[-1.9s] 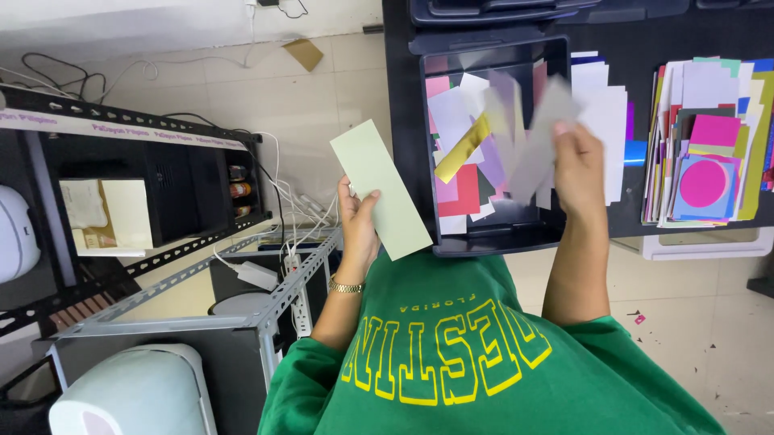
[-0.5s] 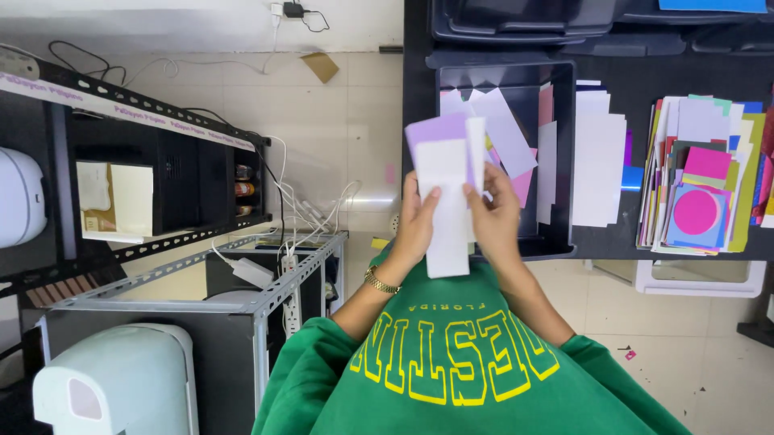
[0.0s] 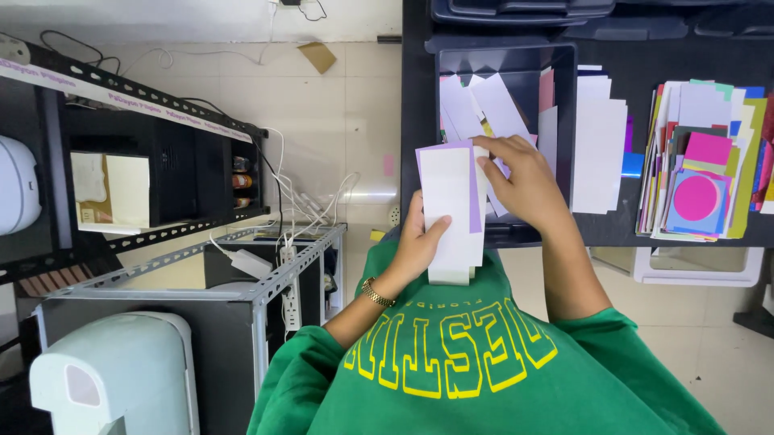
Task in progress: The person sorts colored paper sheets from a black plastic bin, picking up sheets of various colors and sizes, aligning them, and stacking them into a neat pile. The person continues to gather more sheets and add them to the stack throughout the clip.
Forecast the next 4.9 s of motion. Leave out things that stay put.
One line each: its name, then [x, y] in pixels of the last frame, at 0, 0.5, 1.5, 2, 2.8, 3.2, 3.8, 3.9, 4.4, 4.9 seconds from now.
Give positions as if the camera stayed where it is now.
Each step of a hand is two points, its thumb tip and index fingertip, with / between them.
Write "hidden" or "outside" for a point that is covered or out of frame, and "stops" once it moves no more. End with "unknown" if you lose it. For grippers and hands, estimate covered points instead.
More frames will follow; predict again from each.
stack of paper strips: [451, 210] [459, 206] [468, 205] [463, 203] [462, 204] [462, 203] [458, 199] [439, 188] [396, 158] [421, 215]
light purple paper sheet: [473, 187] [479, 204] [489, 212] [485, 208] [488, 216] [488, 212] [479, 213] hidden hidden hidden
long pale lavender paper strip: [460, 115] [460, 115] [460, 115] [460, 115] [460, 115] [460, 115] [460, 115] [460, 115] [460, 115] [472, 129]
left hand: [449, 217]/[441, 191] [454, 229]/[444, 195] [452, 238]/[449, 200] [449, 235]/[447, 197] [451, 240]/[453, 203] [456, 241]/[454, 200] [451, 232]/[438, 189] [441, 222]/[420, 186] [418, 190]/[387, 167] [428, 248]/[402, 217]
right hand: [481, 160]/[471, 140] [493, 199]/[483, 167] [495, 198]/[502, 165] [491, 196]/[504, 175] [485, 228]/[488, 228] [489, 222]/[489, 220] [461, 223]/[475, 194] [459, 224]/[500, 184] [458, 223]/[461, 191] [476, 176]/[501, 150]

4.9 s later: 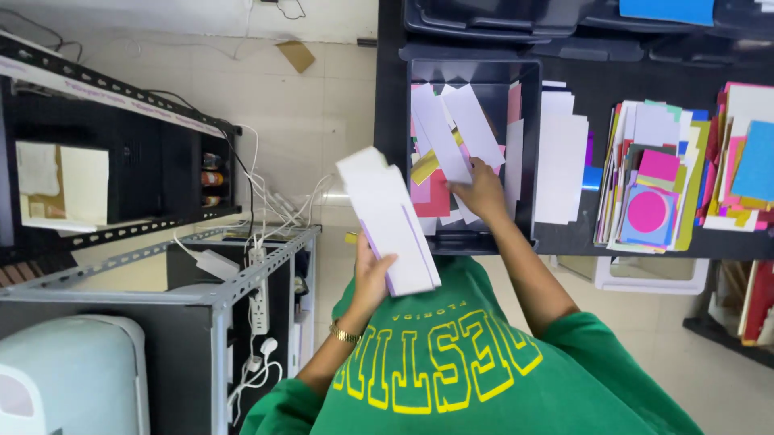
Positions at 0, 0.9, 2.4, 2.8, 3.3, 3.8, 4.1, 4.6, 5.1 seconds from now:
stack of paper strips: [389, 222] [445, 169] [349, 146] [386, 131] [379, 136] [364, 126] [395, 137] [352, 143] [339, 157]
long pale lavender paper strip: [443, 139] [458, 144] [338, 132] [376, 110] [369, 114] [345, 97] [377, 86] [321, 101] [309, 120]
white rectangular card: [474, 127] [474, 127] [489, 123] [443, 159] [449, 161] [414, 179] [401, 172] [372, 175] [354, 190]
left hand: [396, 255]/[371, 224] [437, 219]/[432, 184] [364, 205]/[343, 172] [394, 188]/[382, 155] [385, 187]/[372, 155] [383, 184]/[367, 153] [400, 192]/[388, 163] [376, 199]/[347, 169] [353, 210]/[332, 182]
right hand: [446, 185]/[470, 161] [463, 187]/[465, 190] [477, 140]/[481, 132] [437, 175]/[443, 168] [444, 181]/[451, 168] [423, 192]/[428, 192] [418, 178]/[428, 185] [468, 139]/[488, 122] [477, 148]/[488, 134]

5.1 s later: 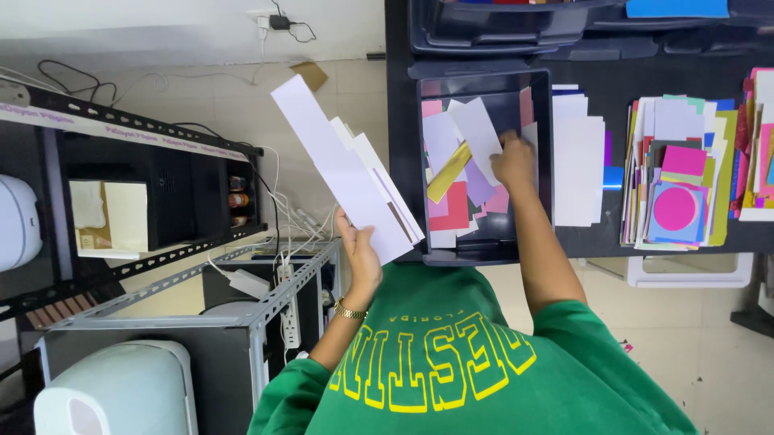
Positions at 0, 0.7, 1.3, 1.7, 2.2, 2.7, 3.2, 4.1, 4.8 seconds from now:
stack of paper strips: [357, 179] [387, 166] [354, 208] [304, 178] [286, 195] [290, 185] [289, 186] [423, 179] [393, 179]
long pale lavender paper strip: [327, 147] [357, 121] [317, 212] [250, 169] [238, 188] [236, 173] [241, 175] [417, 150] [372, 115]
pale lavender rectangular card: [481, 140] [401, 193] [393, 209] [358, 193] [324, 209] [330, 202] [328, 206] hidden hidden
magenta paper strip: hidden [508, 176] [508, 176] [508, 176] hidden hidden hidden [445, 198] [393, 198]
light pink paper strip: [526, 106] [526, 106] [526, 106] [526, 106] [526, 106] [520, 116] [482, 132] stops
left hand: [373, 228]/[352, 203] [399, 205]/[379, 183] [407, 215]/[367, 199] [376, 201]/[324, 190] [348, 219]/[298, 214] [348, 215]/[300, 205] [347, 220]/[302, 210] [410, 227]/[407, 190] [393, 222]/[381, 189]
right hand: [492, 156]/[502, 141] [419, 208]/[432, 199] [455, 178]/[428, 172] [454, 177]/[459, 160] [490, 173]/[501, 148] [489, 169]/[507, 141] [499, 163]/[520, 126] [452, 188]/[453, 182] [496, 156]/[509, 141]

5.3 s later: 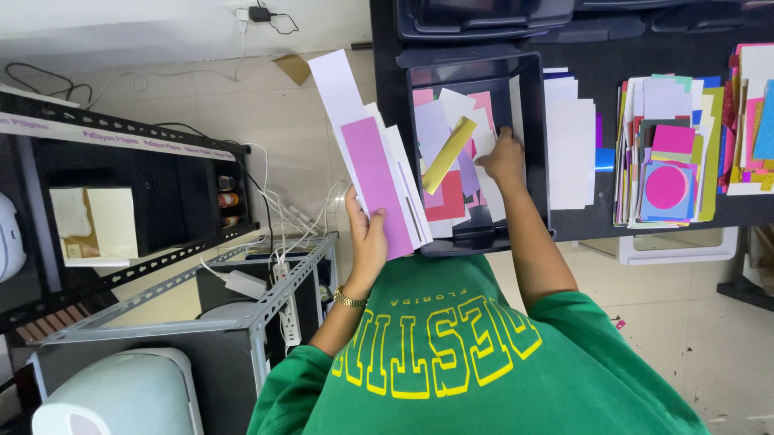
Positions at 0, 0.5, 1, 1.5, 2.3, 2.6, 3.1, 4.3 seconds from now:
stack of paper strips: [375, 169] [381, 167] [421, 186] [396, 182] [410, 199] [397, 202] [383, 205] [371, 198]
long pale lavender paper strip: [341, 103] [356, 100] [409, 112] [374, 112] [393, 128] [369, 133] [357, 135] [332, 130]
magenta paper strip: [376, 188] [385, 185] [408, 169] [404, 156] [407, 160] [386, 161] [372, 164] [354, 160]
pair of white paper strips: [489, 175] [509, 147] [426, 203] [411, 214] [411, 224] [395, 222] [386, 224] [376, 219]
long white paper strip: [516, 106] [516, 106] [516, 106] [516, 106] [516, 106] [516, 106] [516, 106] [518, 156]
left hand: [379, 209]/[361, 177] [387, 206]/[372, 174] [417, 230]/[407, 195] [395, 222]/[386, 194] [415, 246]/[395, 211] [402, 247]/[379, 212] [394, 249]/[370, 214] [384, 239]/[355, 207]
right hand: [478, 164]/[501, 132] [521, 134]/[514, 121] [430, 202]/[438, 182] [428, 233]/[439, 249] [482, 166]/[486, 159] [485, 153]/[507, 134] [474, 157]/[494, 149] [526, 196]/[498, 156]

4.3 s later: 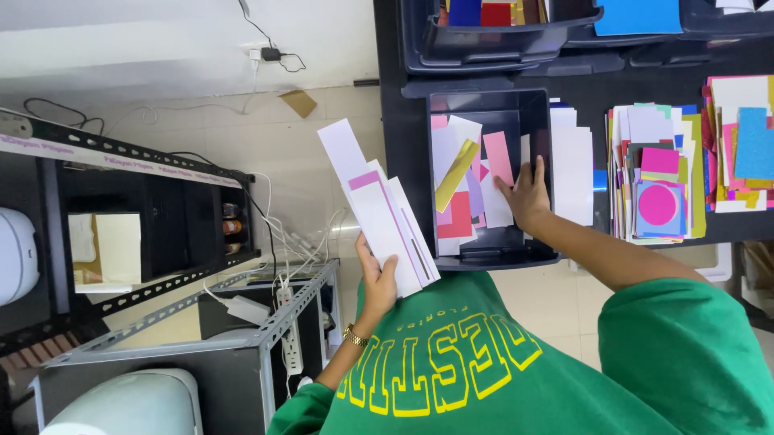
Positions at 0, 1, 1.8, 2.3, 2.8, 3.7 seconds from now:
stack of paper strips: [381, 217] [424, 193] [456, 200] [355, 167] [332, 242] [318, 244]
long pale lavender paper strip: [345, 155] [405, 118] [454, 111] [266, 111] [243, 249] [227, 267]
magenta paper strip: [365, 181] [417, 147] hidden hidden hidden hidden
pair of white paper strips: [386, 237] [420, 212] hidden hidden hidden hidden
long white paper strip: [526, 163] [612, 157] [484, 172] [389, 148] [390, 228] [383, 227]
left hand: [393, 256]/[366, 226] [421, 231]/[405, 195] [441, 248]/[432, 206] [409, 217]/[373, 199] [407, 237]/[377, 217] [403, 234]/[370, 215]
right hand: [526, 215]/[498, 179] [483, 215]/[496, 180] [440, 226]/[436, 193] [477, 197]/[447, 190] [448, 196]/[416, 195] [435, 192]/[413, 198]

